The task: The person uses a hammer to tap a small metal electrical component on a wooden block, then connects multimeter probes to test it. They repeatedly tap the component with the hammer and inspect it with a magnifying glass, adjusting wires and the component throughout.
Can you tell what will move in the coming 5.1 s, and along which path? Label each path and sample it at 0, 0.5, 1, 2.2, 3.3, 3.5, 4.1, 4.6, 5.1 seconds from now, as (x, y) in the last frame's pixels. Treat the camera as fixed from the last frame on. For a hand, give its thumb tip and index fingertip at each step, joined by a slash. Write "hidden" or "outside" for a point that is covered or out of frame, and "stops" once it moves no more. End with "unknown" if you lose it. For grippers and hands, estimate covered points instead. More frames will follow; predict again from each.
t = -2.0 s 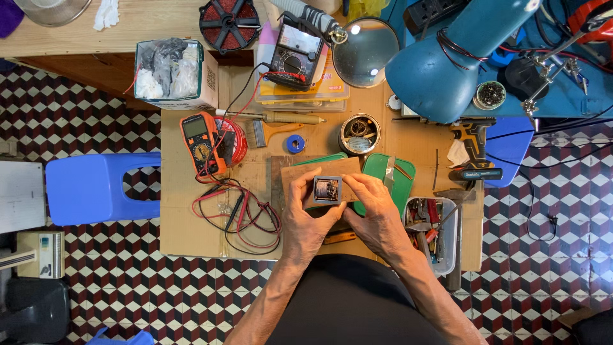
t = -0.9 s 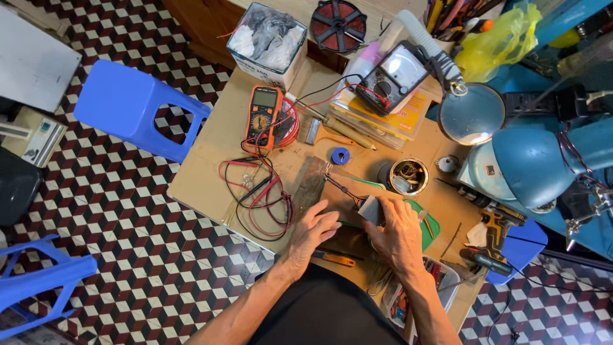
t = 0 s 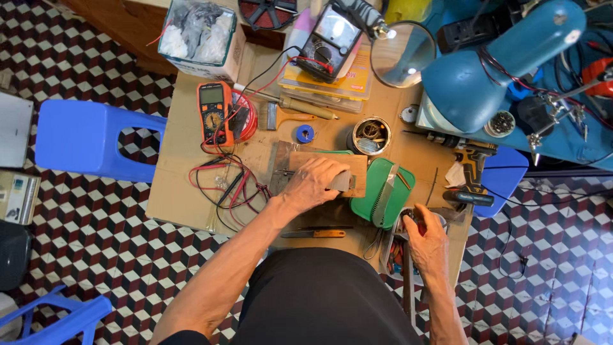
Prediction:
small metal transformer with copper prongs: (340, 180) (336, 174) (333, 169) stops
hammer with wooden handle: (408, 264) (414, 252) (414, 228) (341, 160) (335, 169) (332, 171) (331, 177) (339, 193) (345, 187)
left hand: (337, 192)/(348, 164) (336, 183)/(340, 160) (337, 182)/(335, 156) (335, 182)/(329, 159) (332, 184)/(324, 160) stops
right hand: (408, 220)/(419, 208) (401, 253)/(416, 247) (408, 231)/(413, 228) (349, 184)/(355, 162) (343, 188)/(349, 167) (341, 189)/(347, 169) (337, 193)/(341, 175) (342, 208)/(347, 189) (347, 203)/(351, 184)

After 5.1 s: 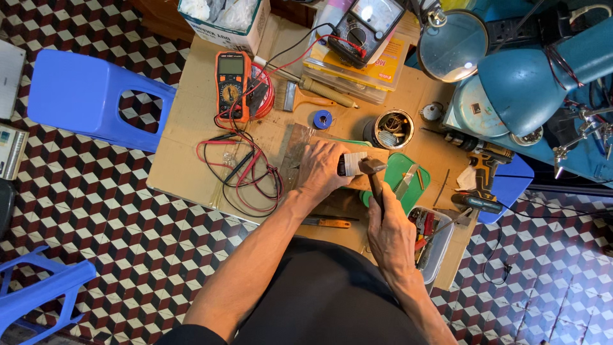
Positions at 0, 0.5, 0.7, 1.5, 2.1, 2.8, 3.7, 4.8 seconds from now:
hammer with wooden handle: (376, 187) (366, 184) (368, 188) (408, 265) (371, 180) (354, 187) (421, 255) (421, 255)
left hand: (351, 178)/(346, 155) (351, 178)/(346, 158) (355, 176)/(351, 157) (370, 163)/(362, 155) (349, 179)/(357, 153) (351, 178)/(359, 152) (350, 179)/(358, 153) (347, 181)/(354, 153)
right hand: (371, 203)/(378, 183) (364, 202)/(371, 183) (379, 208)/(389, 190) (420, 275)/(429, 271) (392, 201)/(409, 175) (379, 211)/(391, 187) (379, 191)/(399, 193) (429, 183)/(428, 185)

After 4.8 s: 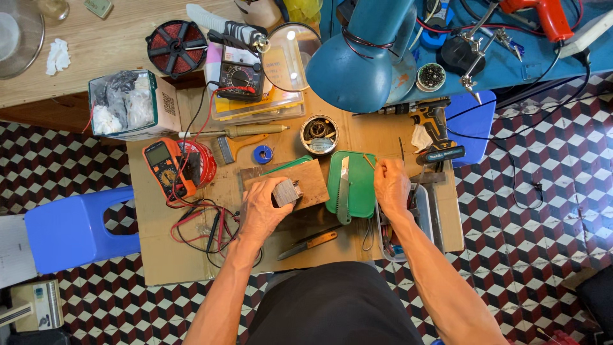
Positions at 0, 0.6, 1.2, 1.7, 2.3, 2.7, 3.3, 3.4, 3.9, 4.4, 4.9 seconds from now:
small metal transformer with copper prongs: (285, 193) (281, 194) (281, 194) (287, 191) (329, 160) (338, 158) (351, 171) (353, 174) (352, 181) (350, 183) (344, 187)
small thin orange strip: (370, 162) (393, 205) (257, 225) (254, 215) (298, 149) (316, 144) (331, 150) (334, 152) (334, 158) (326, 158) (315, 156)
left hand: (291, 208)/(283, 181) (268, 216)/(259, 208) (262, 227)/(271, 221) (261, 215)/(268, 213) (299, 163)/(305, 161) (313, 162)/(316, 160) (327, 176)/(328, 172) (328, 178)/(330, 174) (330, 187)/(331, 184) (326, 190)/(327, 186) (311, 186)/(313, 182)
right hand: (378, 165)/(379, 167) (399, 205)/(403, 202) (281, 224)/(282, 213) (288, 204)/(284, 177) (333, 175)/(336, 141) (335, 172)/(343, 138) (346, 186)/(354, 155) (348, 189)/(355, 158) (348, 196)/(355, 163) (349, 199)/(352, 164) (352, 203)/(347, 167)

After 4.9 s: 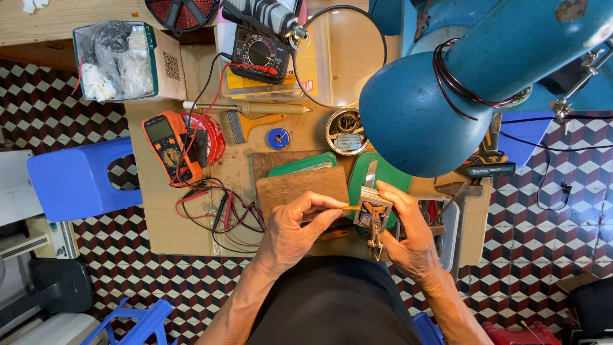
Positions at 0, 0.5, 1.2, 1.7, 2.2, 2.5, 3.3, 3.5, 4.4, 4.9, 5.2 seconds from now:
small metal transformer with copper prongs: (373, 210) (368, 209) (367, 209) (363, 211) (356, 215) (354, 214) (364, 201) (372, 196) (378, 196) (378, 207) (376, 214)
left hand: (336, 215)/(338, 208) (348, 205)/(347, 199) (343, 216)/(348, 207) (342, 223)/(345, 213) (337, 224)/(343, 212) (339, 229)/(342, 215) (311, 207)/(318, 196) (314, 208)/(323, 202) (322, 203)/(329, 198) (347, 197)/(352, 187) (356, 201)/(364, 194)
right hand: (379, 228)/(381, 190) (377, 228)/(378, 189) (374, 230)/(377, 192) (374, 234)/(372, 195) (368, 236)/(365, 199) (368, 233)/(363, 198) (367, 217)/(378, 191) (370, 209)/(379, 189) (374, 209)/(383, 188) (372, 225)/(389, 191) (380, 225)/(380, 194)

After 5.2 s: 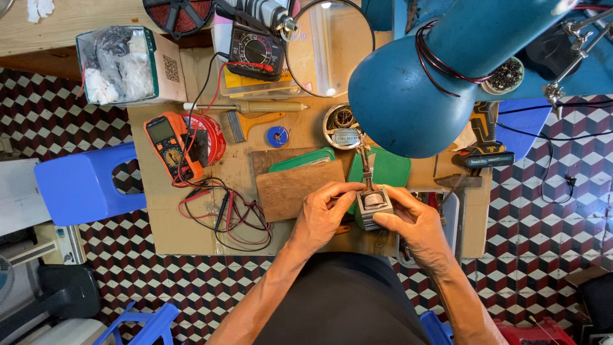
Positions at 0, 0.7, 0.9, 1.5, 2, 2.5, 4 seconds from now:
small metal transformer with copper prongs: (374, 207) (377, 209) (377, 209) (380, 209) (369, 185) (368, 168) (362, 175)
left hand: (353, 195)/(361, 188) (357, 206)/(361, 194) (357, 206)/(362, 194) (361, 210)/(363, 197) (348, 189)/(348, 177) (346, 164)/(347, 157) (340, 182)/(338, 174)
right hand: (378, 218)/(378, 188) (393, 209)/(379, 187) (394, 206)/(377, 187) (400, 202)/(375, 190) (386, 175)/(363, 168) (389, 151)/(372, 139) (374, 160)/(360, 156)

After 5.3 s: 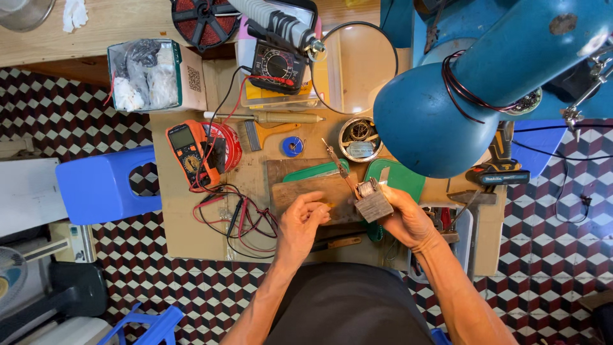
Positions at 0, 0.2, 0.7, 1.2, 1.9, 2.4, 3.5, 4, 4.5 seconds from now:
small metal transformer with copper prongs: (372, 201) (368, 213) (365, 225) (356, 228) (368, 196) (340, 230) (289, 190) (288, 201) (308, 193)
small thin orange strip: (329, 206) (323, 211) (314, 234) (314, 234) (314, 234) (314, 234) (314, 234) (314, 234) hidden
helping-hands clamp stand with black base: (578, 80) (578, 80) (578, 80) (578, 80) (578, 80) (578, 80) (598, 29) outside outside
left hand: (325, 206)/(325, 195) (324, 207)/(321, 201) (350, 245)/(343, 217) (364, 238)/(359, 210) (373, 200)/(372, 186) (324, 252)/(329, 213) (303, 182)/(300, 170) (293, 192)/(290, 180) (312, 200)/(312, 180)
right hand: (386, 188)/(363, 187) (383, 206)/(362, 193) (371, 243)/(379, 198) (357, 242)/(376, 211) (365, 208)/(387, 176) (351, 221)/(346, 203) outside outside outside

